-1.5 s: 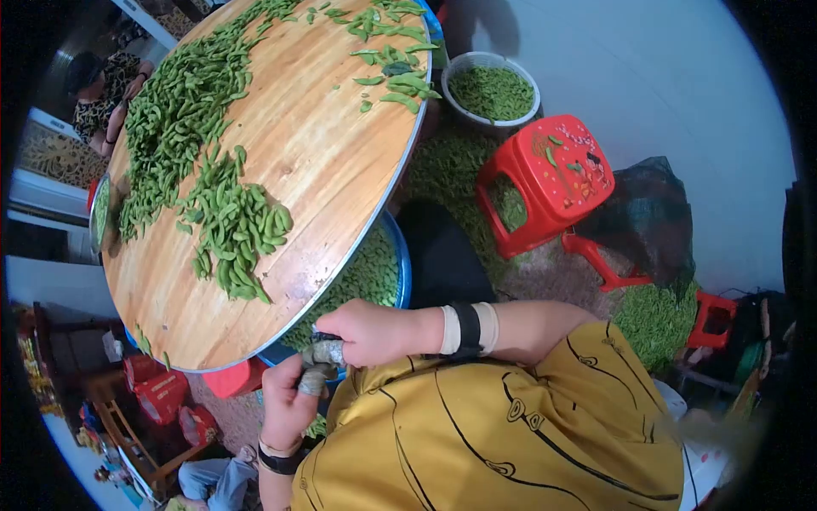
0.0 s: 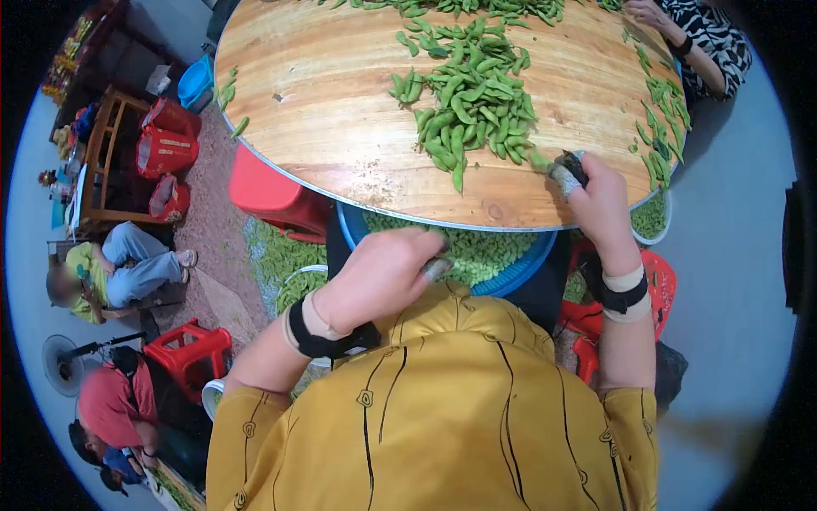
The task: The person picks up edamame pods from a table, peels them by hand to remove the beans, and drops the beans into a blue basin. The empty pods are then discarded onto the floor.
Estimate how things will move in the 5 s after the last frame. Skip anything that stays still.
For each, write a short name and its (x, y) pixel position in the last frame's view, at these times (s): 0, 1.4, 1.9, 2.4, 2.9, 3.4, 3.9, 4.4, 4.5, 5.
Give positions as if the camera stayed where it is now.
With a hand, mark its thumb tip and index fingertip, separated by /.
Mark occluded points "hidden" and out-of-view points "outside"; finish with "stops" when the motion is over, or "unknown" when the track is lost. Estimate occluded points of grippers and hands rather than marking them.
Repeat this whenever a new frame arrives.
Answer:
green edamame pod: (540, 162) (516, 223) (500, 217) (492, 267) (478, 243) hidden hidden hidden hidden hidden
green edamame pod: (458, 176) (458, 176) (458, 176) (458, 176) (458, 176) (458, 176) (464, 181) (464, 204) (470, 208) (483, 222)
left hand: (437, 267)/(432, 252) (494, 242)/(500, 237) (488, 241)/(485, 234) (470, 280)/(476, 274) (457, 257)/(452, 255) (418, 291)/(413, 287) (426, 238)/(426, 233) (462, 220)/(472, 225) (463, 224)/(475, 228) (469, 228)/(472, 235)
right hand: (559, 175)/(568, 170) (535, 235)/(510, 212) (518, 237)/(499, 217) (505, 277)/(506, 255) (508, 261)/(518, 251) (482, 277)/(489, 261) (478, 199)/(485, 187) (510, 240)/(493, 208) (511, 245)/(490, 206) (505, 246)/(484, 218)

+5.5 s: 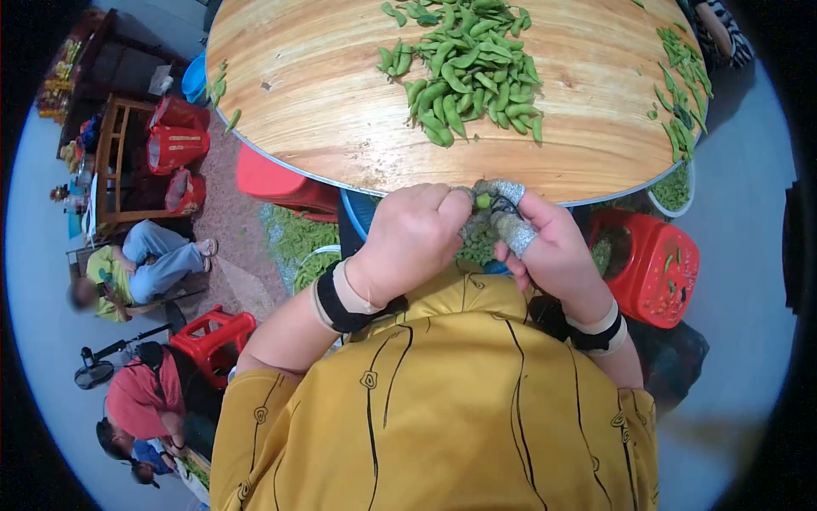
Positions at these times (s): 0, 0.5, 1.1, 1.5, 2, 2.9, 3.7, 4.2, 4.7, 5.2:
green edamame pod: (483, 201) (491, 215) (477, 237) hidden hidden hidden hidden hidden hidden hidden
green edamame pod: (537, 129) (537, 129) (537, 129) (537, 129) (555, 130) (506, 163) (496, 197) (498, 206) (480, 208) (445, 165)
green edamame pod: hidden hidden hidden hidden hidden (477, 220) hidden hidden hidden (443, 221)
left hand: (458, 221)/(460, 204) (474, 232)/(487, 232) (456, 255)/(450, 247) (404, 272)/(397, 262) (435, 239)/(430, 223) (489, 183)/(503, 181) (479, 218)/(477, 198) (474, 221)/(484, 220) (453, 224)/(462, 225) (438, 182)/(455, 184)
right hand: (509, 233)/(480, 201) (506, 227)/(497, 203) (492, 248)/(505, 240) (492, 269)/(494, 243) (574, 136)/(580, 130) (533, 207)/(512, 163) (520, 223)/(495, 192) (523, 214)/(519, 183) (514, 229)/(518, 207) (485, 251)/(490, 226)

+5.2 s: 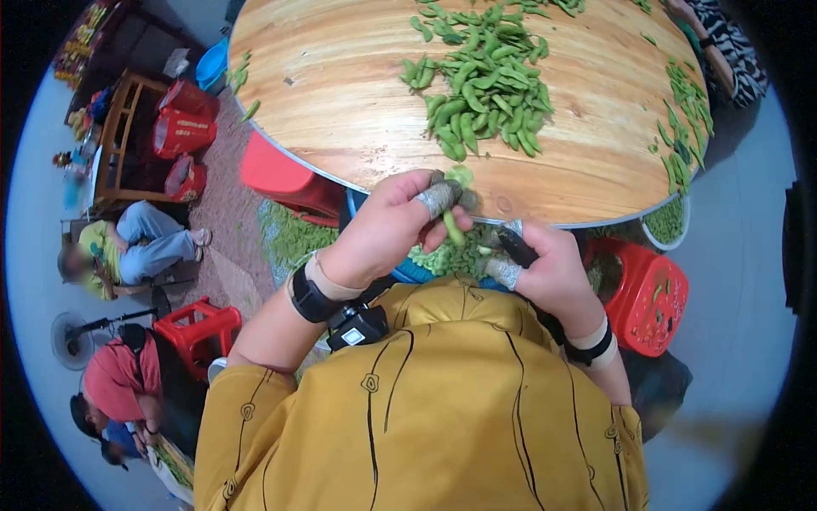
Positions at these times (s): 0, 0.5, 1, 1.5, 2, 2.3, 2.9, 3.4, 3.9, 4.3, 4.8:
green edamame pod: (458, 178) (440, 180) hidden hidden hidden hidden hidden hidden hidden hidden hidden
green edamame pod: (453, 229) (463, 223) (451, 257) (447, 205) (464, 210) (463, 200) (467, 237) (452, 256) hidden hidden hidden
left hand: (452, 191)/(467, 195) (448, 205)/(456, 186) (430, 268)/(432, 252) (424, 233)/(441, 218) (444, 224)/(453, 231) (430, 223)/(434, 216) (436, 258)/(456, 254) (416, 257)/(424, 250) (483, 208)/(489, 190) (552, 231)/(556, 215) (466, 236)/(490, 204)
right hand: (488, 261)/(495, 238) (474, 236)/(479, 218) (467, 253)/(471, 229) (467, 242)/(449, 208) (479, 230)/(457, 204) (476, 226)/(461, 201) (479, 244)/(486, 225) (473, 259)/(476, 239) (513, 271)/(519, 257) (535, 283)/(541, 272) (562, 247)/(566, 226)

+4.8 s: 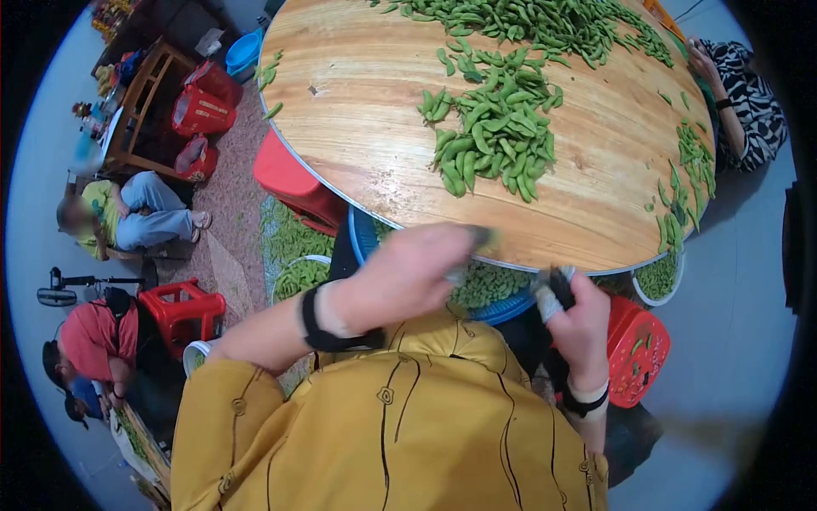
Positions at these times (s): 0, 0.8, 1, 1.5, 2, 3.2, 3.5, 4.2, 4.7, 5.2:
green edamame pod: (523, 189) (523, 205) (505, 213) (449, 236) (466, 235) (485, 252) (475, 255) (471, 274) (462, 286) hidden
left hand: (451, 268)/(478, 242) (377, 261)/(385, 236) (449, 259)/(465, 240) (429, 251)/(439, 261) (448, 249)/(459, 245) (462, 262)/(472, 260) (465, 269)/(460, 250) (457, 284)/(469, 283) (443, 295)/(449, 288) (342, 290)/(325, 280)
right hand: (541, 291)/(548, 272) (532, 226)/(538, 213) (489, 289)/(495, 276) (471, 259)/(465, 224) (482, 269)/(472, 232) (496, 271)/(479, 240) (492, 278)/(476, 247) (487, 283)/(495, 264) (470, 289)/(479, 282) (501, 224)/(516, 216)

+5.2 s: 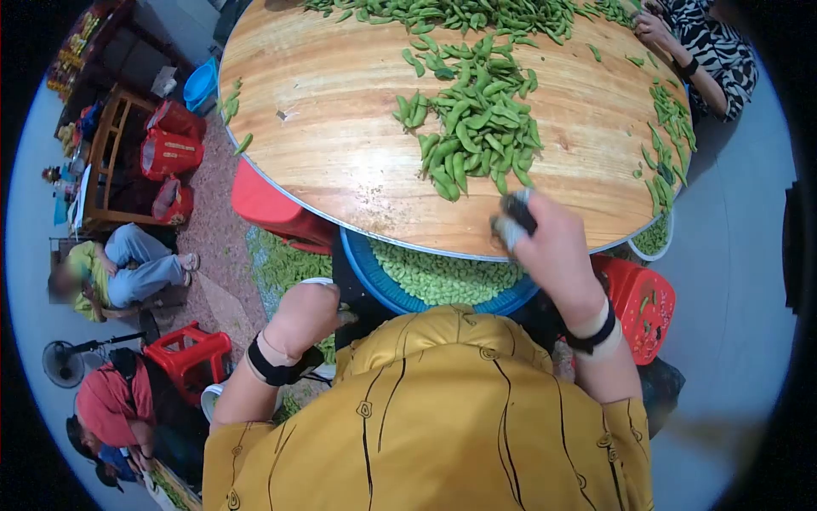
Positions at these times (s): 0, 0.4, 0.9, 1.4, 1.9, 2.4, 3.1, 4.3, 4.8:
green edamame pod: (500, 183) (514, 218) (497, 227) (500, 251) (493, 274) hidden hidden hidden hidden
green edamame pod: (521, 172) (521, 172) (521, 172) (521, 172) (521, 172) (521, 172) (489, 208) (487, 242) (482, 261)
left hand: (353, 314)/(332, 307) (463, 238)/(472, 214) (487, 246)/(497, 250) (486, 266)/(493, 263) (478, 271)/(485, 286) (346, 318)/(333, 307) (487, 236)/(498, 228) (465, 265)/(474, 243) (465, 279)/(478, 278)
right hand: (503, 223)/(516, 212) (522, 229)/(519, 212) (523, 268)/(514, 230) (521, 271)/(500, 243) (498, 293)/(495, 276) (522, 209)/(529, 201) (521, 259)/(514, 233) (509, 273)/(489, 243) (501, 271)/(504, 242)

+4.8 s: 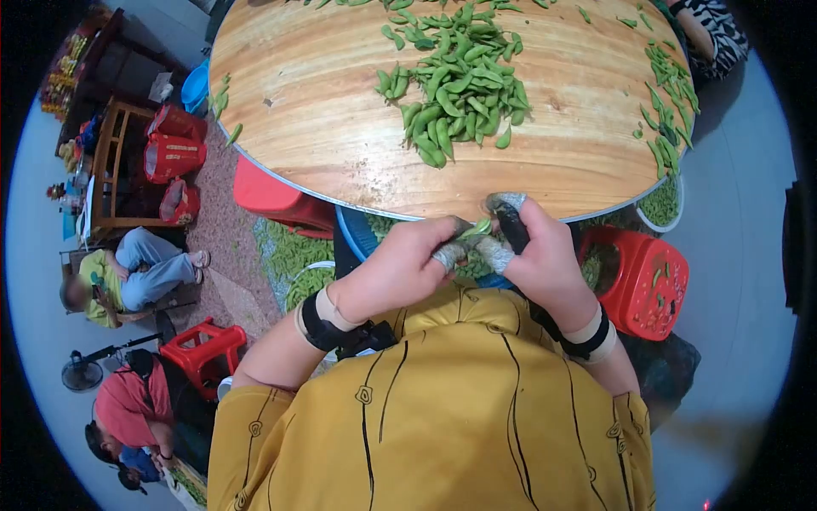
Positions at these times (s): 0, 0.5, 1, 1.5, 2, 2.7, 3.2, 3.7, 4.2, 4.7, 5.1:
green edamame pod: (476, 230) (448, 237) (480, 263) (408, 242) hidden hidden hidden hidden hidden hidden hidden
green edamame pod: (503, 138) (503, 138) (503, 138) (498, 142) (455, 237) (474, 238) (484, 264) hidden hidden hidden hidden
green edamame pod: hidden hidden hidden hidden hidden hidden hidden hidden (442, 174) (458, 211) (468, 220)
left hand: (454, 248)/(469, 246) (421, 252)/(422, 257) (466, 282)/(462, 284) (383, 262)/(374, 261) (432, 250)/(439, 226) (458, 250)/(470, 249) (456, 261)/(465, 282) (349, 298)/(338, 288) (427, 215)/(443, 208) (446, 235)/(455, 226) (454, 241)/(461, 232)
right hand: (491, 236)/(492, 205) (481, 262)/(484, 244) (481, 276)/(477, 268) (500, 160)/(516, 148) (475, 235)/(479, 235) (500, 269)/(472, 240) (489, 281)/(481, 263) (468, 229)/(473, 214) (449, 209)/(453, 193) (486, 253)/(464, 217) (495, 245)/(471, 212)

